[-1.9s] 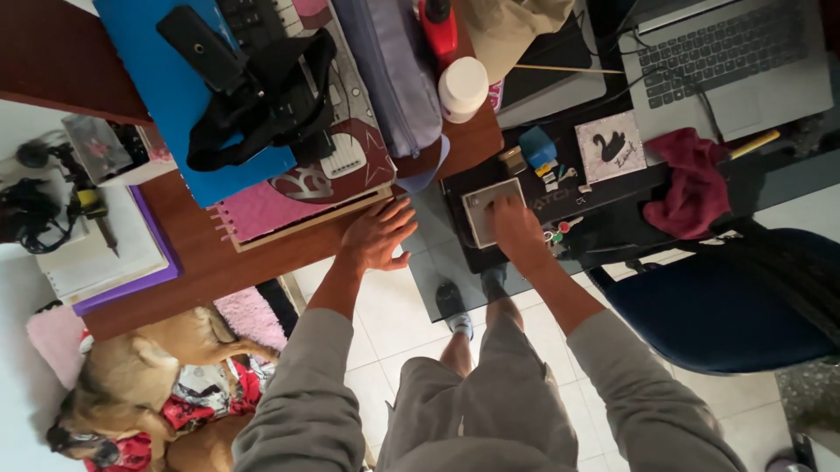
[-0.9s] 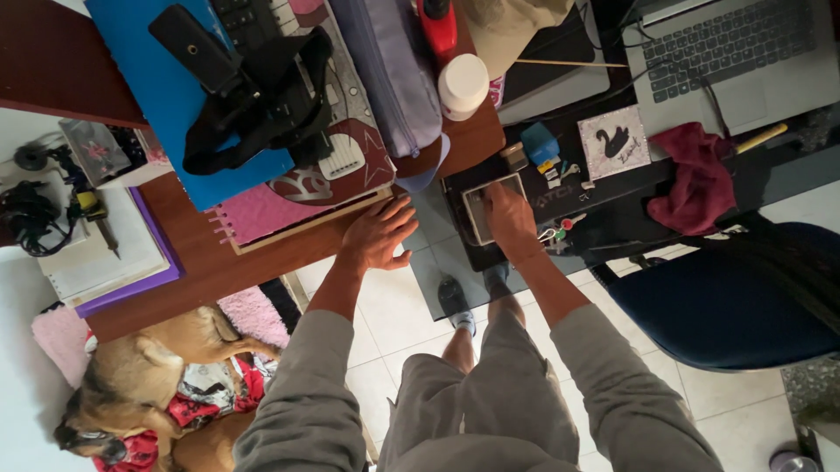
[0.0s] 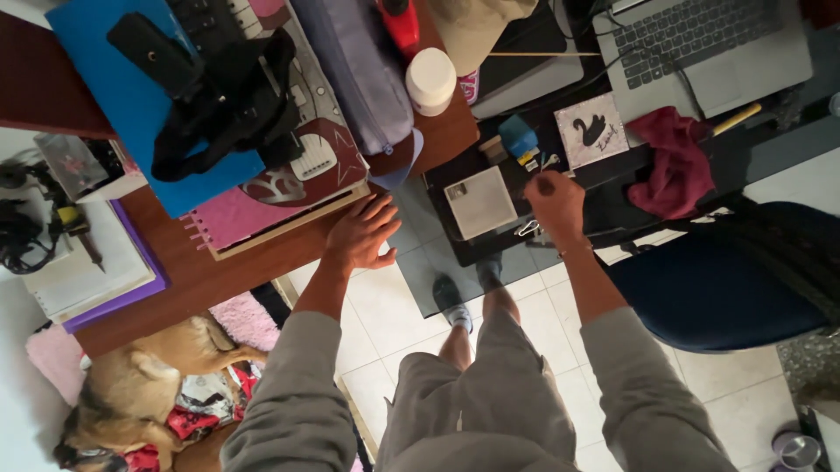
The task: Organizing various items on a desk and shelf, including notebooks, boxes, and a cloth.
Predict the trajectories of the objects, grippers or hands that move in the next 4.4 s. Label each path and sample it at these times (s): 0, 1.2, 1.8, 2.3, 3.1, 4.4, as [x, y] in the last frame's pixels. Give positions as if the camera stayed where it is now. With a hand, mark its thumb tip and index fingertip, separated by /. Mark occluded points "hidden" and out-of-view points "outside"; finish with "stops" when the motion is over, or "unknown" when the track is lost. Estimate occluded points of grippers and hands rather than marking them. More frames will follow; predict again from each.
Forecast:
small silver metal piece: [537, 178] [477, 191] [472, 190] [469, 190] stops
small silver metal piece: [532, 165] [532, 165] [532, 165] [532, 165] [532, 165] [506, 190]
right hand: [527, 183]/[531, 179] [479, 195]/[484, 194] [478, 196]/[479, 191] [464, 210]/[462, 205] [507, 195]/[505, 188] [503, 194]/[504, 184]

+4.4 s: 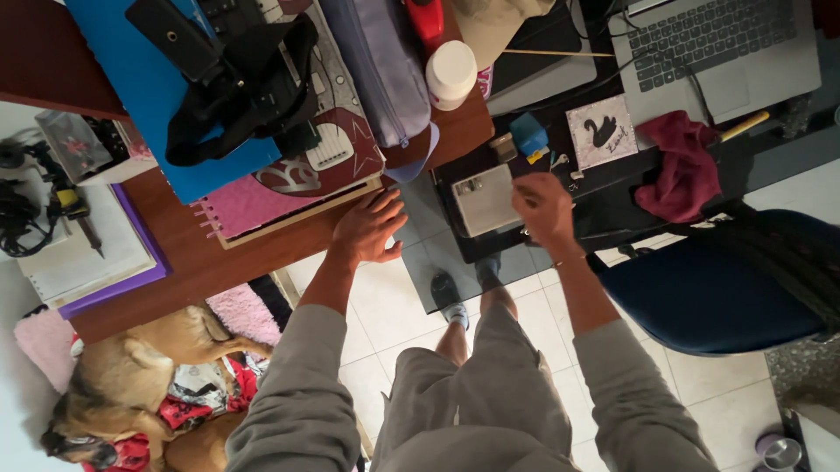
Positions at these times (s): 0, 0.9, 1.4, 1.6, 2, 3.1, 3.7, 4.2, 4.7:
small silver metal piece: [517, 187] [482, 186] [481, 184] [481, 183] [481, 183] [478, 180] stops
small silver metal piece: hidden hidden hidden hidden [551, 158] [551, 158] [543, 155] [539, 169] [485, 185]
right hand: [514, 192]/[515, 182] [484, 193]/[488, 190] [492, 192]/[490, 197] [489, 191]/[489, 191] [488, 195]/[491, 195] [480, 187]/[485, 188] [541, 156]/[545, 140] [536, 176]/[544, 173] [488, 193]/[488, 189]

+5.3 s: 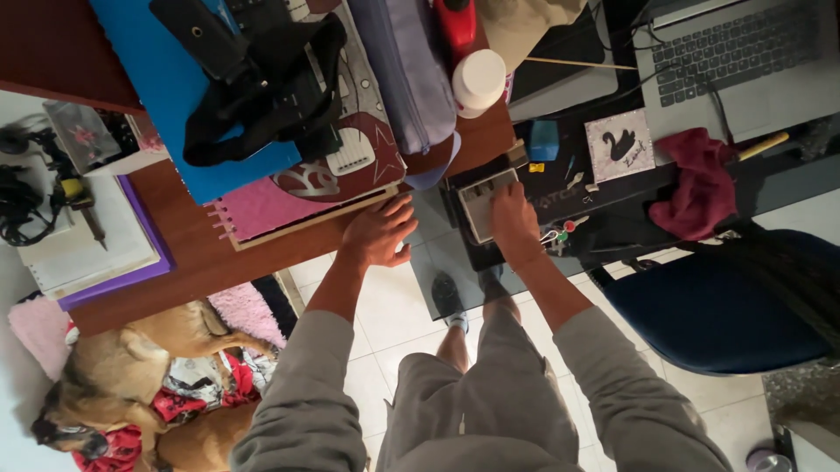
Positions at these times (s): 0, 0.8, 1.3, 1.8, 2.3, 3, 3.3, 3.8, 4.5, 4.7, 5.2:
small brown block: [516, 153] [516, 153] [516, 153] [516, 153] [516, 153] [516, 153] [516, 153] [516, 153] [516, 153] [516, 151] [494, 208]
small yellow piece: [537, 167] [537, 167] [537, 167] [537, 167] [537, 167] [509, 200] [477, 207] stops
right hand: [492, 200]/[503, 199] [499, 209]/[502, 197] [503, 208]/[506, 216] [504, 214]/[509, 196] [538, 189]/[545, 186] [501, 207]/[506, 192] [477, 218]/[480, 204] [479, 210]/[477, 201] [524, 168]/[524, 155] [523, 164]/[510, 139] [498, 223]/[492, 197]

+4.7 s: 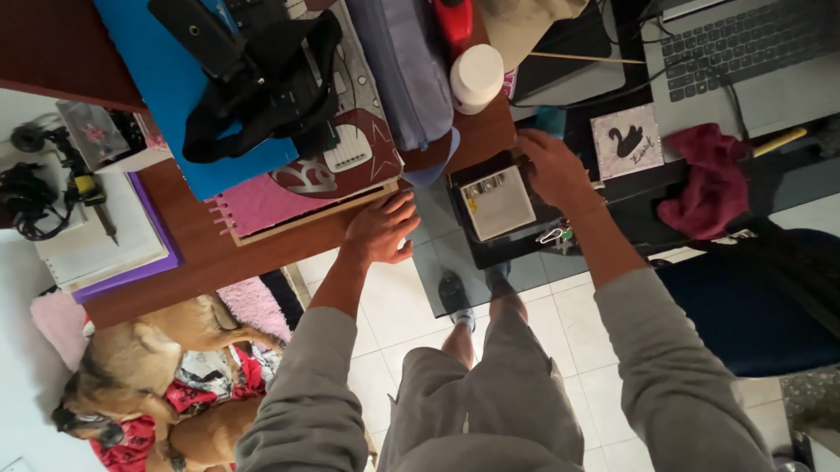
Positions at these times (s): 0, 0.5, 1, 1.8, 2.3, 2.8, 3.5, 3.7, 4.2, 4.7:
small brown block: [518, 149] [495, 208] stops
small silver key: [581, 177] [581, 177] [581, 177] [580, 180] [622, 207] [606, 202] [482, 215] [479, 214] [481, 223] [481, 223]
right hand: [526, 163]/[512, 138] [499, 223]/[494, 196] [495, 211]/[482, 195] [573, 183]/[580, 177] [634, 199]/[635, 193] [605, 198]/[607, 194] [481, 215]/[490, 221] [476, 215]/[486, 218] [505, 212]/[497, 194] [489, 221]/[472, 205]

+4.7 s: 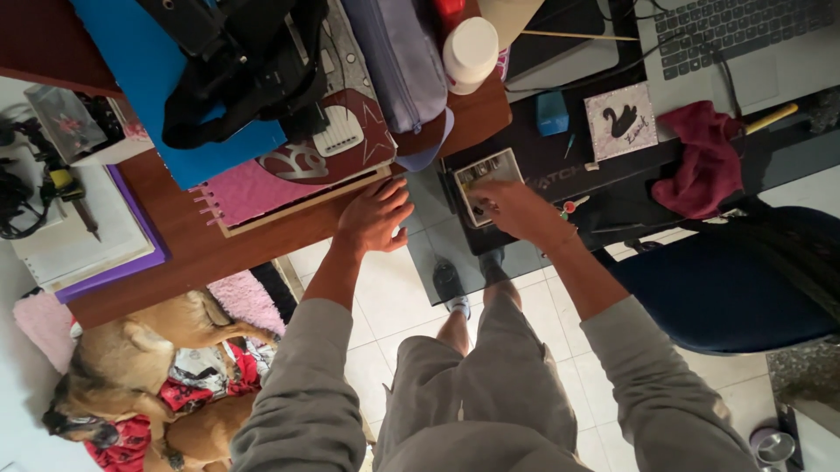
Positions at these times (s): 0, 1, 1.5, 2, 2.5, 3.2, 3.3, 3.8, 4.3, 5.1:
blue plastic sharpener: [551, 113] [551, 113] [551, 113] [551, 113] [551, 113] [551, 113] [551, 113] [551, 113] [551, 113] [533, 155]
small white adapter: [592, 167] [592, 167] [592, 167] [591, 162] [481, 203] hidden hidden hidden hidden hidden
thin blue stick: [570, 146] [570, 146] [570, 146] [570, 146] [570, 146] [572, 142] [570, 145] [491, 192] hidden hidden
right hand: [484, 206]/[467, 191] [488, 216]/[482, 210] [499, 221]/[491, 214] [586, 170]/[589, 160] [480, 205]/[477, 198] [562, 149]/[571, 150] [561, 149]/[568, 150] [490, 194]/[497, 193] [513, 182]/[516, 172] [523, 178]/[545, 155]

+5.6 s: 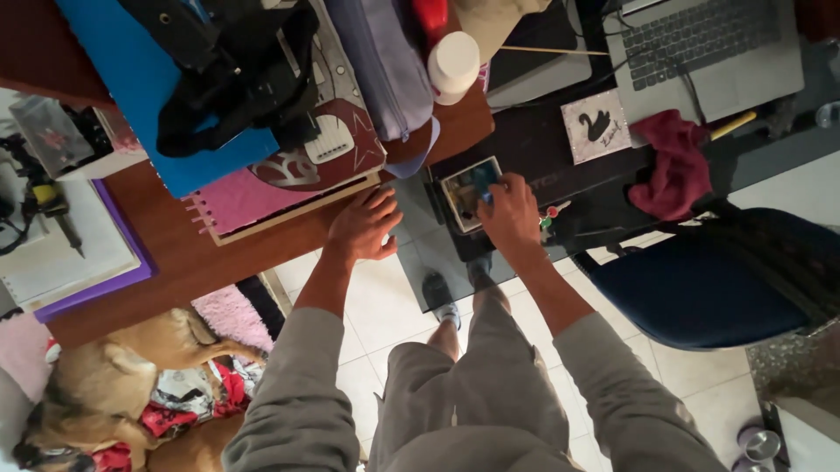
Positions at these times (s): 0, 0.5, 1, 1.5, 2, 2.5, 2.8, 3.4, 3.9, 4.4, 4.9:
small white square box base: [472, 193] [472, 193] [472, 193] [458, 201] [469, 202] [474, 201] [471, 200] [462, 205] [481, 203] [538, 215] [543, 276]
box lid with black swan: [596, 126] [596, 126] [587, 129] [501, 192] [469, 199] [474, 199] [472, 198] [465, 202] [486, 200] [543, 219] [556, 300]
dark red cloth: [672, 165] [672, 165] [672, 165] [672, 165] [672, 165] [672, 165] [672, 165] [672, 165] [640, 184] [574, 200] [680, 284]
left hand: [393, 238]/[395, 217] [391, 237]/[399, 216] [393, 240]/[400, 218] [464, 222]/[455, 206] [443, 220]/[431, 204] [463, 226]/[443, 208] [454, 222]/[443, 211] [465, 215]/[442, 217] [495, 208]/[469, 206] [549, 242]/[518, 213] [532, 310]/[520, 271]
right hand: [482, 201]/[492, 189] [518, 192]/[534, 170] [557, 156]/[616, 124] [476, 226]/[530, 171] [458, 227]/[492, 183] [496, 204]/[500, 178] [499, 201]/[500, 176] [555, 178]/[571, 162] [644, 170]/[651, 171] [571, 192]/[582, 176] [547, 300]/[539, 288]

